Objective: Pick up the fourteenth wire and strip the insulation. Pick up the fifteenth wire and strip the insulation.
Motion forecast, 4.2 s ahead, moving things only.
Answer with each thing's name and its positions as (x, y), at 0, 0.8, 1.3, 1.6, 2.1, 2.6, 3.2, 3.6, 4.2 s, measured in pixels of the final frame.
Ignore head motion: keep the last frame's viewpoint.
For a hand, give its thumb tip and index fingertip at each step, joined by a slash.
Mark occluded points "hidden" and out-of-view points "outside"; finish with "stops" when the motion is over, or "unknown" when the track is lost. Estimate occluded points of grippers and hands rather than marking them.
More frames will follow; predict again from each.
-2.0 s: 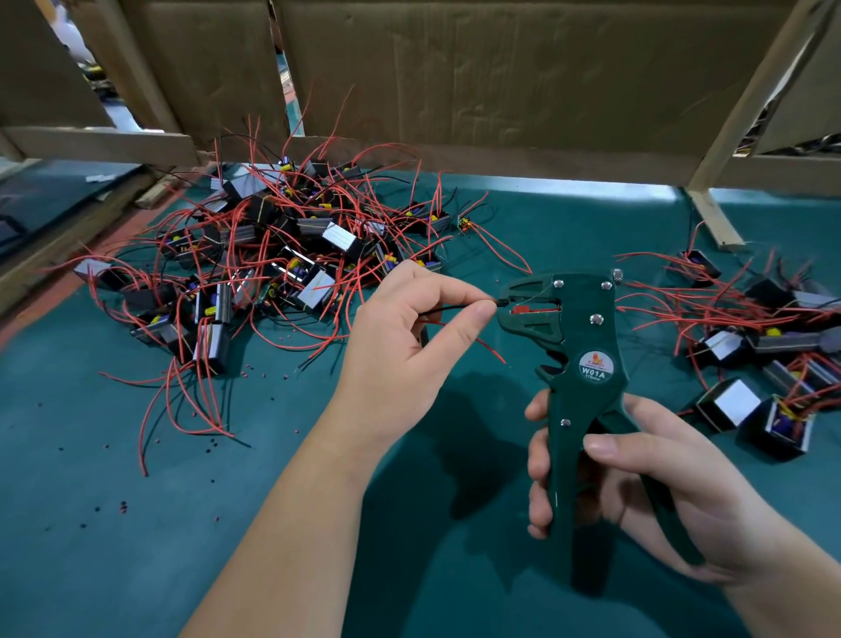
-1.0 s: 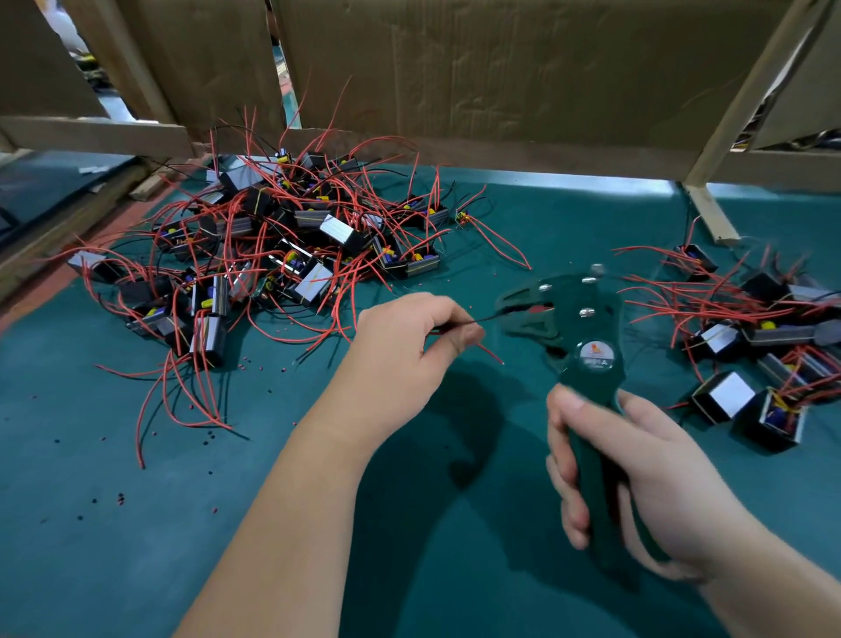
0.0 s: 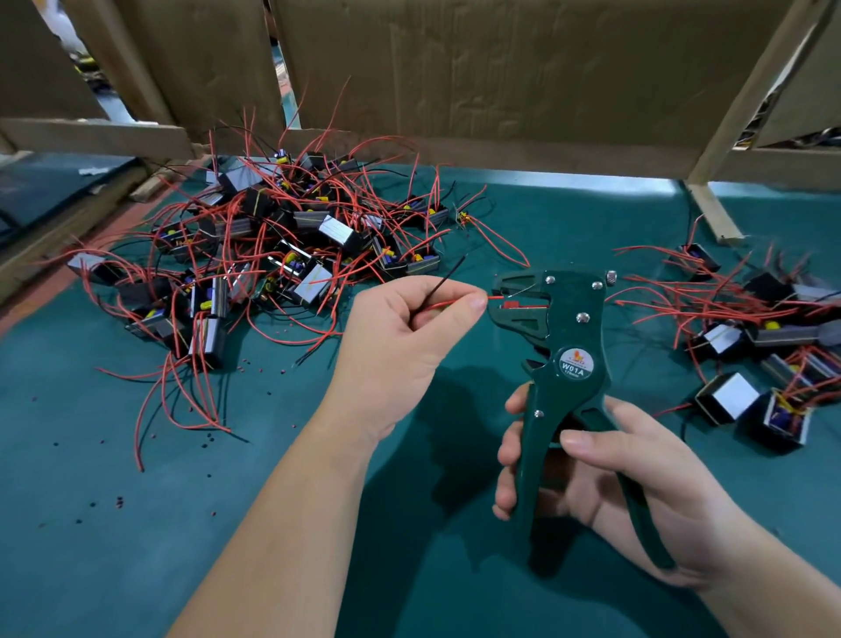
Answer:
green wire stripper: (568, 379) (603, 368) (578, 361) (526, 392) (727, 296) (673, 316) (673, 316) (675, 315) (680, 315)
black wired module 1: (420, 322) (442, 333) (497, 371) (487, 369) hidden hidden hidden hidden hidden
black wired module 2: (313, 284) (313, 284) (313, 284) (313, 284) (313, 284) (315, 281) (330, 276) (402, 271) (394, 316)
left hand: (485, 296)/(494, 297) (462, 304)/(482, 283) (479, 316)/(483, 310) (470, 322)/(472, 313) (419, 297)/(412, 255) (348, 319)/(350, 304) (353, 304)/(351, 285) (414, 273)/(372, 296) (395, 317)/(406, 257)
right hand: (554, 448)/(498, 409) (565, 374)/(549, 417) (593, 436)/(507, 387) (529, 487)/(465, 409) (634, 354)/(647, 322) (618, 373)/(614, 337) stops

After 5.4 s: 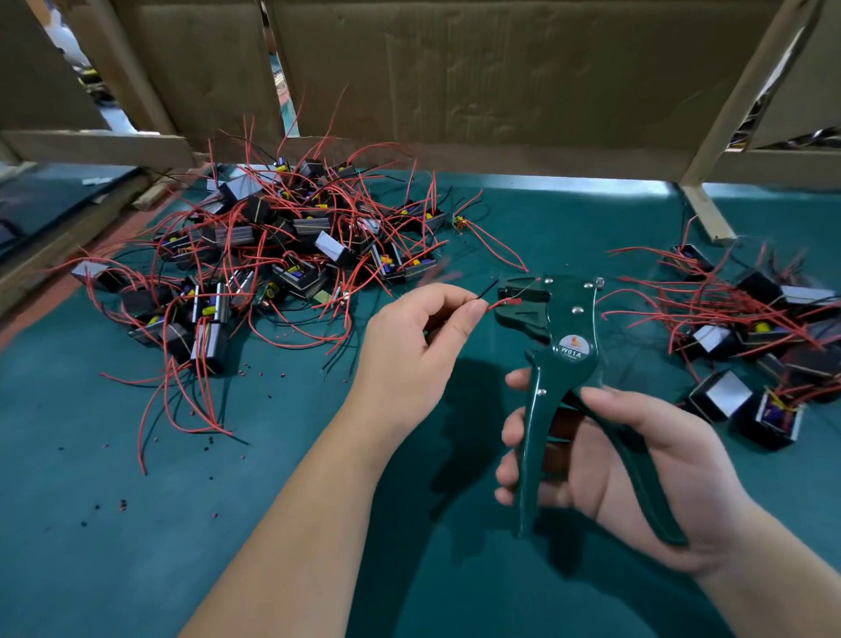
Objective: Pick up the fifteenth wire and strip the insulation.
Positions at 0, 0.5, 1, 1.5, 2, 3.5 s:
green wire stripper: (564, 363) (564, 373) (565, 373) (595, 353) (557, 373) (569, 359)
black wired module 2: (431, 332) (417, 322) (420, 329) (419, 329) (417, 332) (454, 376)
left hand: (480, 300)/(486, 311) (476, 296)/(480, 302) (475, 299)/(479, 308) (453, 293)/(467, 266) (473, 315)/(477, 318) (432, 305)/(427, 288)
right hand: (581, 405)/(495, 384) (569, 429)/(499, 400) (566, 434)/(508, 408) (576, 381)/(531, 380) (573, 428)/(493, 402) (563, 440)/(500, 380)

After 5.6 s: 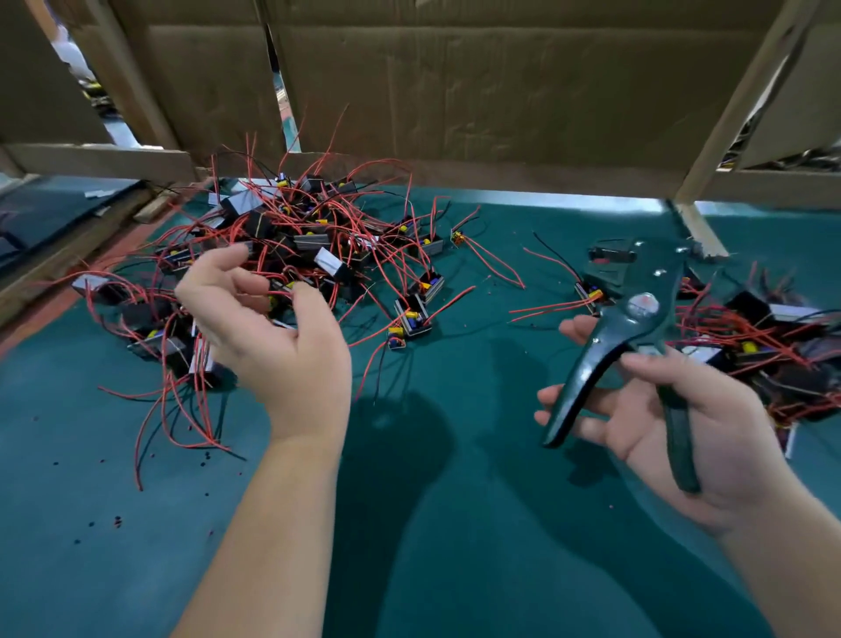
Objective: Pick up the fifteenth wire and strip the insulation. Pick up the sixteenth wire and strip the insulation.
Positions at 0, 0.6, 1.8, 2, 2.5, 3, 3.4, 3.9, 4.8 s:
green wire stripper: (635, 321) (616, 275) (601, 343) (581, 361) (555, 377) (554, 386) (556, 390) (551, 402) (539, 391)
black wired module 3: (413, 316) (413, 316) (437, 359) (454, 372) (452, 386) (416, 347) (418, 347) (425, 366) (410, 352)
left hand: (296, 285)/(262, 270) (353, 304)/(364, 280) (449, 315)/(466, 315) (451, 320)/(459, 312) (465, 329)/(468, 341) (466, 323)/(473, 326) (462, 320)/(467, 322) (462, 359)/(463, 343) (456, 311)/(456, 329)
right hand: (623, 366)/(574, 325) (582, 285)/(582, 282) (599, 393)/(546, 339) (595, 420)/(525, 373) (579, 417)/(485, 371) (574, 436)/(481, 390) (550, 444)/(497, 422) (545, 429)/(507, 445) (552, 451)/(480, 417)

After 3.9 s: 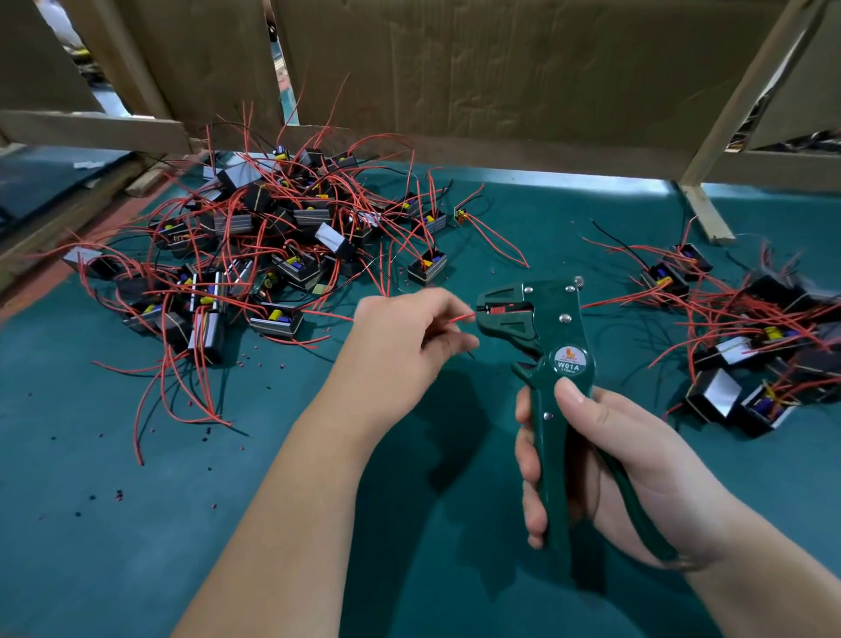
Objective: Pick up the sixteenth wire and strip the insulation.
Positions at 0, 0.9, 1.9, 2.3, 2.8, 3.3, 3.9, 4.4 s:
green wire stripper: (564, 375) (552, 364) (558, 368) (560, 370) (631, 332) (559, 356) (549, 354) (626, 321)
black wired module 3: (431, 342) (418, 327) (422, 321) (425, 321) (415, 319) (460, 340) (513, 323) (543, 323)
left hand: (468, 336)/(469, 320) (464, 285)/(465, 304) (474, 292)/(473, 309) (474, 290)/(473, 309) (440, 294)/(455, 302) (442, 280)/(460, 285) (473, 298)/(472, 302) (474, 319)/(479, 308)
right hand: (560, 400)/(516, 419) (566, 423)/(489, 392) (555, 424)/(500, 397) (558, 400)/(503, 405) (623, 332)/(569, 360) (567, 419)/(489, 376) (536, 435)/(494, 361) (606, 393)/(527, 309)

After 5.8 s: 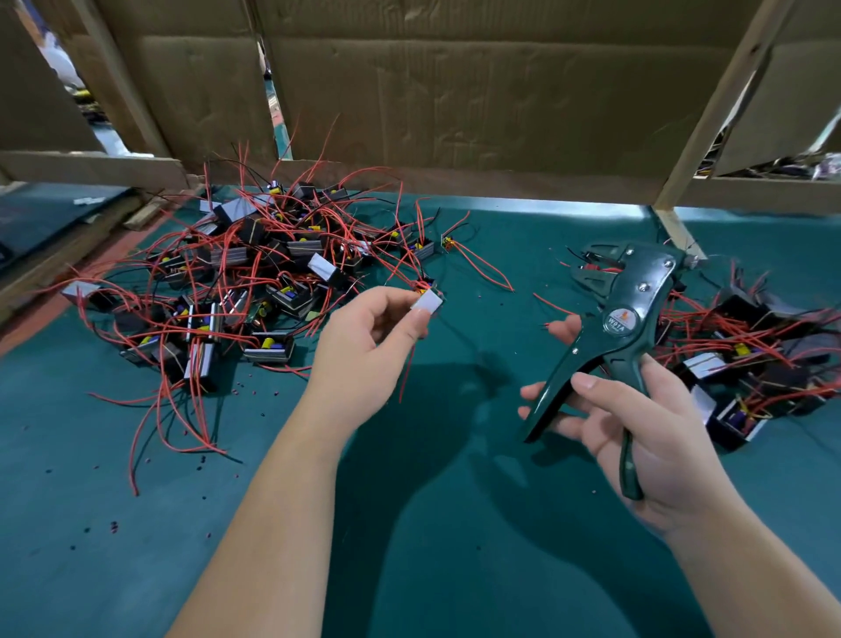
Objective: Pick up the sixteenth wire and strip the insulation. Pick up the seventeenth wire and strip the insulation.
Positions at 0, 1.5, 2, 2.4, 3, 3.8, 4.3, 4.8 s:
green wire stripper: (614, 335) (601, 341) (605, 340) (597, 343) (580, 352) (541, 368) (546, 375) (545, 378)
black wired module 4: hidden (416, 279) (421, 356) (419, 345) (407, 334) (405, 323) (425, 329) (427, 330)
small white wired component: (428, 301) (451, 233) stops
left hand: (424, 309)/(432, 305) (436, 320)/(427, 278) (392, 292)/(380, 315) (421, 291)/(413, 308) (415, 292)/(434, 308) (429, 294)/(438, 304) (460, 306)/(465, 316) (456, 310)/(470, 312)
right hand: (577, 386)/(562, 336) (579, 389)/(551, 345) (585, 389)/(549, 338) (580, 393)/(538, 338) (586, 402)/(513, 351) (561, 407)/(476, 371) (542, 428)/(476, 385) (520, 425)/(496, 413)

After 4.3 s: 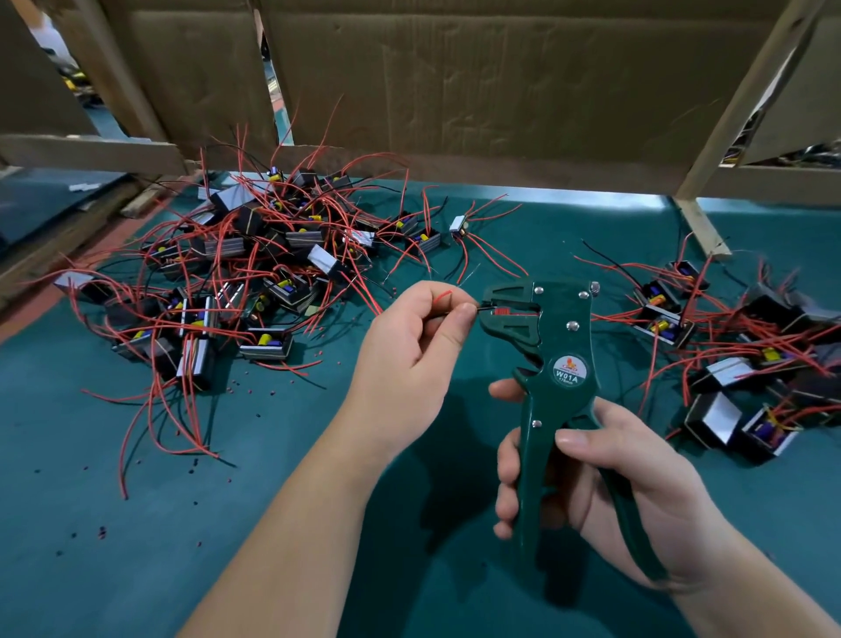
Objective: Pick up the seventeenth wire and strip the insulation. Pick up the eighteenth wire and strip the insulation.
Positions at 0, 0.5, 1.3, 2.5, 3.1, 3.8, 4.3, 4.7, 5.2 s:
green wire stripper: (561, 387) (559, 388) (554, 381) (560, 387) (563, 390) (539, 382) (582, 358) (642, 343) (538, 377)
black wired module 4: (428, 332) (431, 332) (412, 339) (415, 341) (415, 339) (478, 363) (471, 370) (493, 354) (507, 347)
left hand: (467, 306)/(473, 318) (463, 310)/(477, 313) (471, 315)/(478, 322) (467, 313)/(480, 305) (463, 308)/(479, 305) (450, 311)/(460, 325) (442, 312)/(453, 332) (447, 310)/(458, 326) (455, 321)/(475, 331)
right hand: (557, 450)/(483, 393) (531, 441)/(504, 424) (569, 446)/(486, 409) (551, 460)/(499, 422) (536, 444)/(502, 428) (519, 459)/(474, 400) (549, 409)/(525, 362) (603, 372)/(576, 345) (529, 450)/(499, 403)

